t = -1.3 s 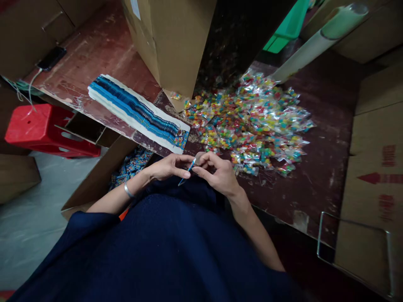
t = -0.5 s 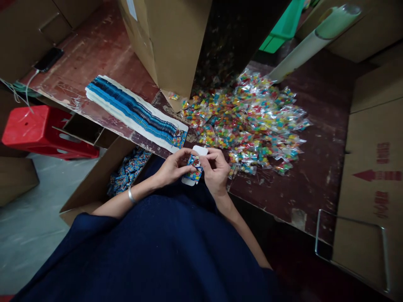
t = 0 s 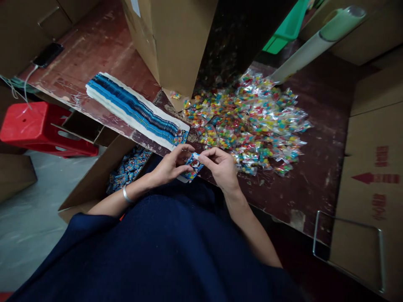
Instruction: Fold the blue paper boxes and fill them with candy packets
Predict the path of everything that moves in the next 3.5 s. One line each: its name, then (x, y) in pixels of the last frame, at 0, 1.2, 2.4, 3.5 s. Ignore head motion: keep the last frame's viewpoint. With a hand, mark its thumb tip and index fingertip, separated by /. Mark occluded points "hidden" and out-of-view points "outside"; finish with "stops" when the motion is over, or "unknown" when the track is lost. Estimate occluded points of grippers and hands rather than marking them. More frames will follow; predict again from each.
blue printed paper box: (192, 167) (176, 187) (202, 166) (180, 158)
left hand: (195, 169)/(194, 152) (171, 196)/(178, 186) (205, 172)/(200, 155) (179, 157)/(184, 143)
right hand: (197, 156)/(201, 156) (217, 154)/(213, 150) (212, 154)/(206, 159) (185, 149)/(190, 151)

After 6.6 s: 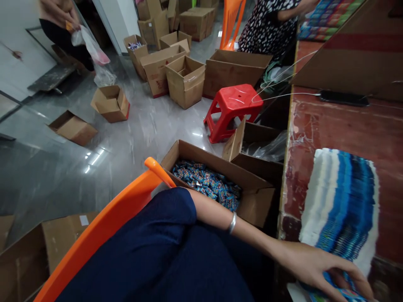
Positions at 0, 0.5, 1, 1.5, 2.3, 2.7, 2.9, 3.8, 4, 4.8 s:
blue printed paper box: (327, 294) (326, 301) outside outside outside outside outside outside outside hidden
left hand: outside/(357, 301) outside outside outside outside outside outside outside outside outside/(307, 290)

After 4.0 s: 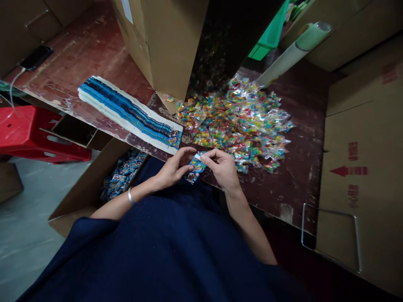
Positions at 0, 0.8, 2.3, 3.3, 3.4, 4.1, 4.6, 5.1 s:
blue printed paper box: (175, 138) (175, 139) (190, 166) (187, 168) (187, 169) (180, 183) (182, 168) (192, 163)
left hand: (195, 167)/(196, 152) (151, 160)/(152, 157) (194, 165)/(192, 154) (191, 167)/(193, 153) (192, 168)/(196, 155) (179, 181)/(178, 168) (182, 171)/(184, 166) (192, 168)/(192, 153)
right hand: (200, 155)/(202, 159) (173, 152)/(172, 149) (197, 155)/(197, 156) (194, 154)/(197, 160) (194, 157)/(197, 160) (209, 155)/(208, 153) (203, 155)/(202, 155) (198, 153)/(197, 157)

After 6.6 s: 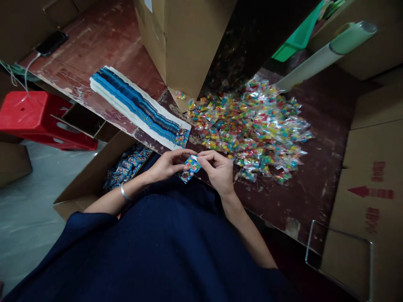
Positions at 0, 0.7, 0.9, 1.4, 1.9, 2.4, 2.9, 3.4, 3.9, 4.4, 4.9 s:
blue printed paper box: (190, 168) (177, 170) hidden hidden hidden hidden hidden hidden hidden hidden hidden
blue printed paper box: (183, 136) (183, 136) (182, 138) (182, 143) (186, 169) (197, 159) (194, 167) (194, 168) (193, 180) (190, 169) (202, 163)
left hand: (192, 169)/(197, 155) (178, 170)/(184, 163) (150, 166)/(156, 161) (178, 141)/(180, 149) (192, 169)/(198, 164) (199, 162)/(196, 145) (199, 167)/(192, 153) (195, 170)/(197, 152) (197, 175)/(188, 165) (184, 177)/(185, 170) (201, 171)/(199, 155)
right hand: (198, 156)/(200, 162) (189, 160)/(187, 165) (180, 155)/(181, 146) (191, 158)/(185, 159) (190, 166)/(196, 161) (201, 158)/(206, 149) (203, 156)/(206, 155) (199, 156)/(202, 157) (217, 163)/(218, 158) (231, 160)/(234, 158) (209, 161)/(208, 159)

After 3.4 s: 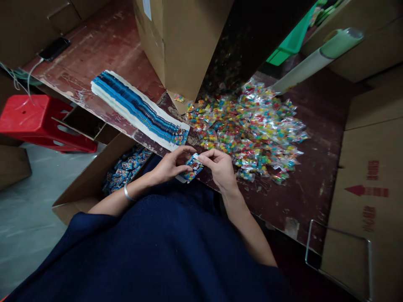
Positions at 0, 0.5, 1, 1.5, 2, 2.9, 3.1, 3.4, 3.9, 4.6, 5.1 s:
blue printed paper box: (192, 168) (192, 180) (189, 169) (200, 163) (200, 168) (171, 159) hidden hidden hidden hidden hidden
blue printed paper box: (181, 135) (181, 135) (181, 135) (181, 135) (181, 135) (181, 135) (181, 137) (178, 142) (190, 149) (191, 164) (190, 167)
left hand: (194, 170)/(195, 153) (195, 175)/(187, 166) (183, 177)/(184, 171) (200, 171)/(198, 155) (204, 171)/(198, 156) (169, 163)/(176, 156) (145, 156)/(152, 146) (171, 147)/(170, 152) (186, 146)/(188, 151) (191, 172)/(200, 164) (192, 172)/(195, 170)
right hand: (197, 156)/(200, 158) (215, 163)/(217, 159) (229, 160)/(231, 158) (207, 161)/(206, 159) (206, 159)/(209, 157) (188, 157)/(188, 153) (179, 153)/(179, 144) (187, 150)/(182, 150) (187, 165)/(186, 158) (195, 169)/(199, 154) (197, 173)/(201, 165)

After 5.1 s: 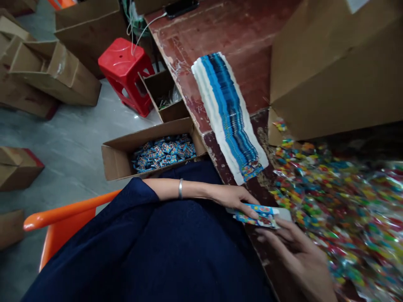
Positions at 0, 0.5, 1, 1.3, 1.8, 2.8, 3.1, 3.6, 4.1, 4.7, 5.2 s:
blue printed paper box: (259, 216) (265, 207) (267, 213) (273, 217) (277, 232) (277, 230) (271, 228) (248, 232) (278, 222) (287, 229) (297, 229)
clear candy packet: hidden hidden hidden hidden hidden hidden hidden (290, 201) (322, 233) (312, 231) hidden
left hand: (261, 226)/(258, 220) (272, 209)/(276, 188) (267, 214)/(275, 192) (264, 210)/(279, 200) (270, 227)/(275, 207) (276, 228)/(280, 209) (270, 225)/(283, 210) (246, 224)/(250, 208) (263, 225)/(257, 207) (272, 232)/(266, 213) (286, 234)/(275, 208)
right hand: (264, 228)/(268, 219) (283, 204)/(302, 198) (277, 208)/(282, 199) (280, 214)/(285, 203) (292, 228)/(292, 216) (293, 224)/(286, 222) (289, 218)/(281, 218) (279, 201)/(290, 197) (343, 239)/(340, 241) (329, 234)/(320, 236) (317, 231)/(303, 226)

